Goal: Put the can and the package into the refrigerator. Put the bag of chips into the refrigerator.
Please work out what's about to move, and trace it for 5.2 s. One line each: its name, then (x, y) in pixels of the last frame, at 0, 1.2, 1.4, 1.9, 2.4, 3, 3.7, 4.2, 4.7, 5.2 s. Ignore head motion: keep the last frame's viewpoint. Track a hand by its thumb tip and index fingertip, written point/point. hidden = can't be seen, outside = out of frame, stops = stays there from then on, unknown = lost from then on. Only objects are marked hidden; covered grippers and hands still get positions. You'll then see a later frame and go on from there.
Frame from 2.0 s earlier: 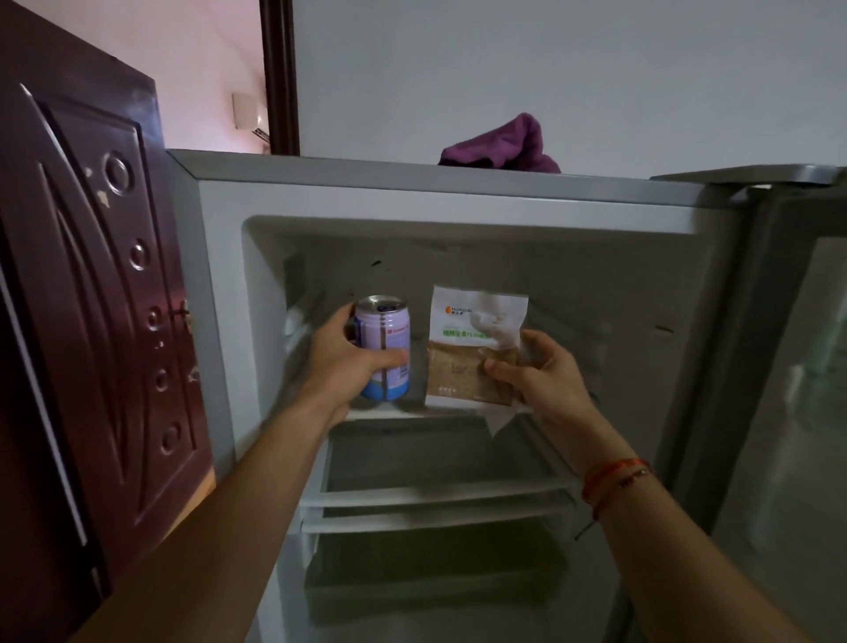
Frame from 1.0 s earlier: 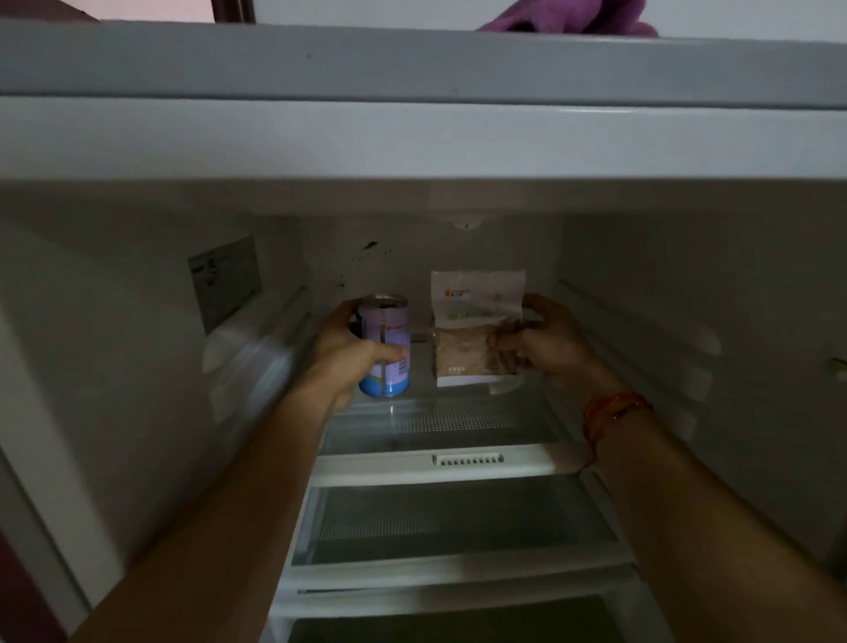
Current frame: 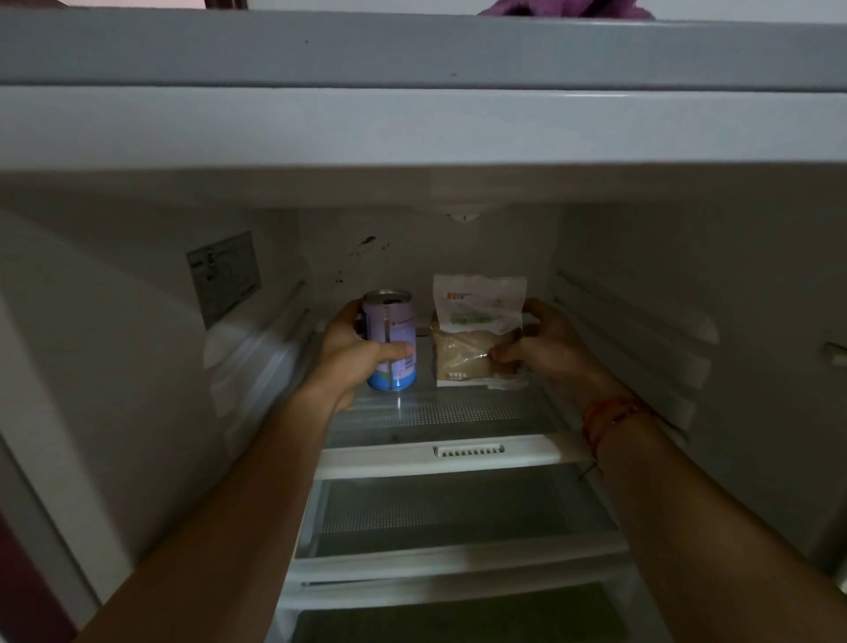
left hand: (409, 353)/(393, 315) (396, 358)/(343, 297) (396, 382)/(342, 317) (413, 416)/(354, 337) (396, 518)/(322, 406) unknown
right hand: (495, 361)/(498, 317) (495, 354)/(545, 297) (502, 373)/(550, 303) (518, 401)/(555, 321) (519, 483)/(556, 372) unknown

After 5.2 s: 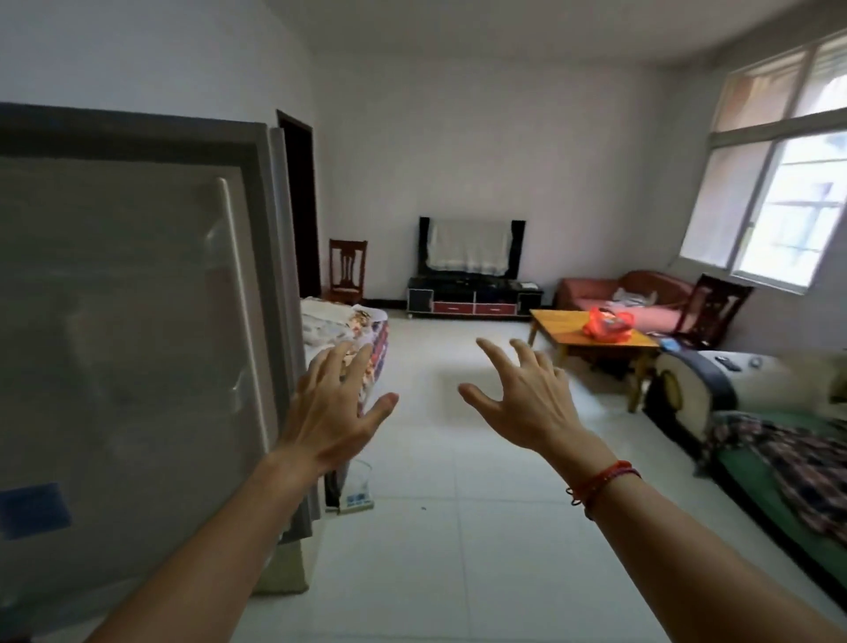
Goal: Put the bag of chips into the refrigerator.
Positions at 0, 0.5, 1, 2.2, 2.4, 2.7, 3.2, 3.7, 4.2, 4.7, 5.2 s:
left hand: (396, 390)/(368, 343) (607, 418)/(576, 371) (685, 429)/(649, 380) (664, 376)/(643, 351) (655, 355)/(637, 336) (655, 342)/(640, 326) (660, 322)/(646, 310) (654, 310)/(642, 302) (639, 293)/(629, 289) (640, 290)/(632, 285) (640, 287)/(631, 282)
right hand: (463, 382)/(482, 333) (704, 432)/(730, 384) (783, 452)/(813, 407) (712, 391)/(731, 369) (695, 367)/(713, 350) (691, 354)/(707, 339) (693, 332)/(704, 322) (681, 318)/(689, 311) (661, 301)/(670, 296) (659, 299)/(666, 293) (655, 295)/(660, 290)

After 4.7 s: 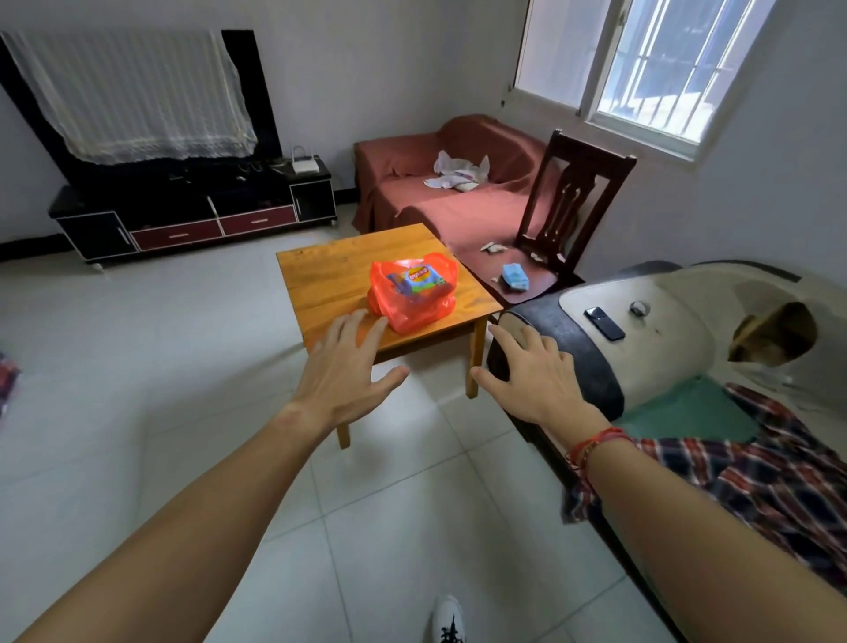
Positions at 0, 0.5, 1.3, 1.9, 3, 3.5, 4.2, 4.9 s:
blue Lay's chips bag: (418, 278) (418, 278) (418, 278) (418, 278) (422, 282) (424, 280) (406, 225) (385, 84)
left hand: (406, 363)/(383, 315) (422, 275)/(399, 247) (399, 231)/(386, 220) (408, 233)/(394, 223) (415, 265)/(404, 280) (415, 272)/(405, 278) (401, 215)/(392, 221) (381, 87)/(370, 74)
right hand: (472, 364)/(493, 321) (465, 286)/(478, 256) (429, 237)/(442, 220) (429, 237)/(439, 223) (423, 273)/(433, 271) (425, 272)/(428, 272) (409, 222)/(410, 223) (393, 90)/(391, 83)

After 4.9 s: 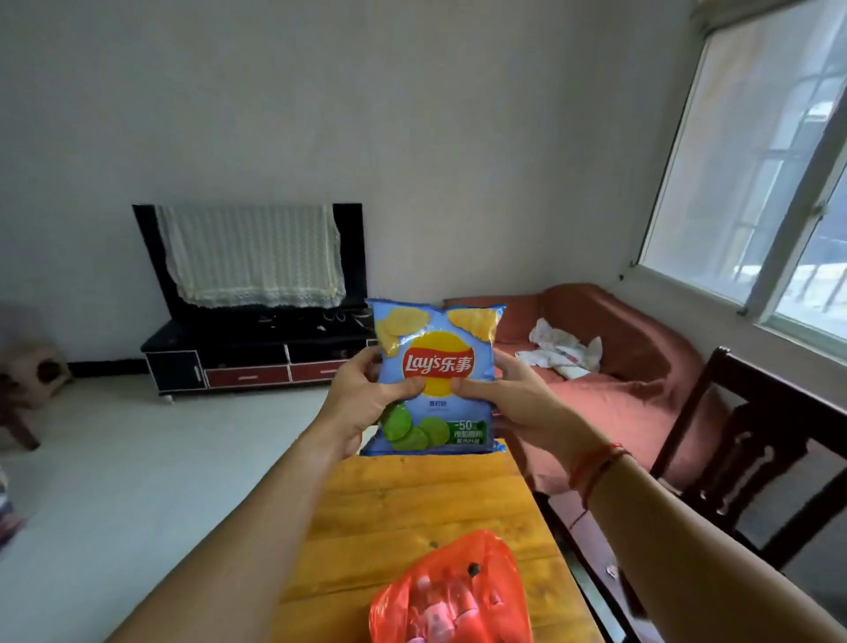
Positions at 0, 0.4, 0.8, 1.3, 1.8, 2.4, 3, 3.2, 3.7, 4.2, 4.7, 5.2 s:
blue Lay's chips bag: (434, 379) (429, 309) (406, 307) (188, 350) outside hidden hidden hidden hidden hidden hidden hidden
left hand: (425, 386)/(410, 357) (417, 321)/(398, 283) (393, 321)/(374, 287) (176, 368)/(146, 329) outside unknown
right hand: (450, 387)/(452, 362) (445, 322)/(449, 284) (423, 319)/(423, 278) (222, 361)/(224, 309) outside unknown

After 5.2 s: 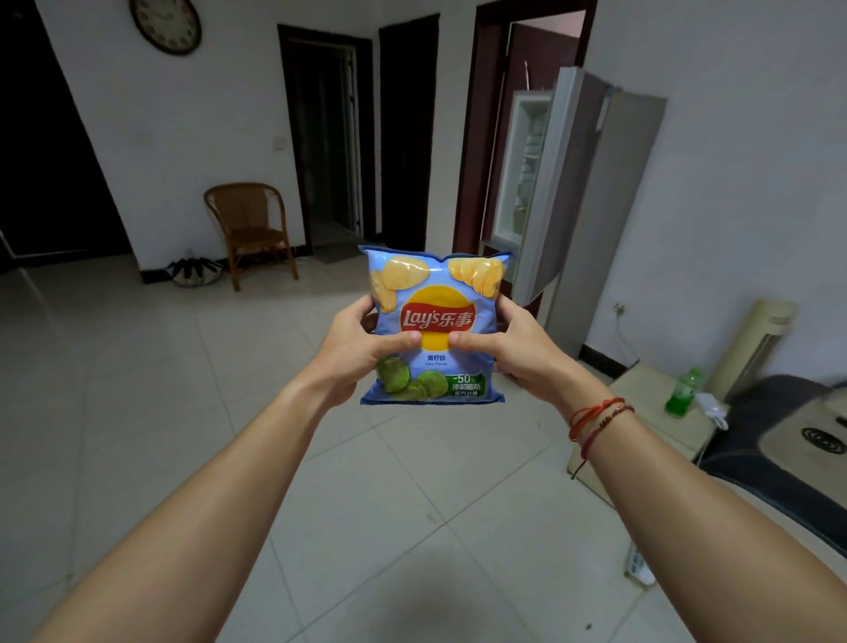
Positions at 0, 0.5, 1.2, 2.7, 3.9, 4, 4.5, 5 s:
blue Lay's chips bag: (434, 326) (408, 244) (418, 200) (438, 174) (520, 166) (517, 165) (498, 161) (492, 153)
left hand: (423, 336)/(411, 305) (398, 247)/(392, 229) (412, 198)/(408, 188) (433, 174)/(434, 168) (522, 174)/(532, 170) (521, 175)/(532, 171) (507, 175)/(518, 168) (500, 164)/(515, 160)
right hand: (448, 337)/(456, 298) (413, 248)/(422, 228) (422, 200)/(428, 188) (440, 174)/(445, 167) (522, 175)/(536, 171) (520, 176)/(534, 171) (502, 176)/(514, 168) (498, 165)/(509, 157)

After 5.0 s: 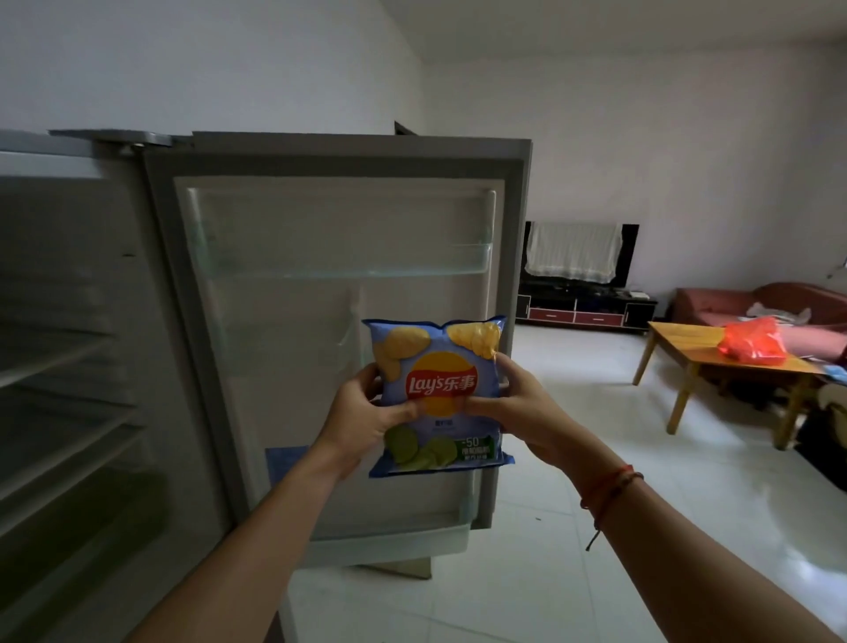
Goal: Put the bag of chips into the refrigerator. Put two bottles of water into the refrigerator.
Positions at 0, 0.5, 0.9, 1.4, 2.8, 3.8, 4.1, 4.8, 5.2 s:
blue Lay's chips bag: (438, 396) (430, 342) (430, 321) (419, 325) (431, 356) stops
left hand: (426, 405)/(409, 369) (416, 344)/(400, 324) (419, 330)/(406, 305) (414, 339)/(401, 317) (406, 376)/(364, 332) (522, 401)/(491, 348) (592, 425)/(567, 362) (793, 530)/(749, 447) outside/(808, 463)
right hand: (455, 401)/(460, 356) (444, 345)/(451, 313) (443, 331)/(450, 298) (433, 346)/(445, 316) (457, 379)/(476, 328) (586, 399)/(608, 349) (678, 428)/(713, 380) outside outside

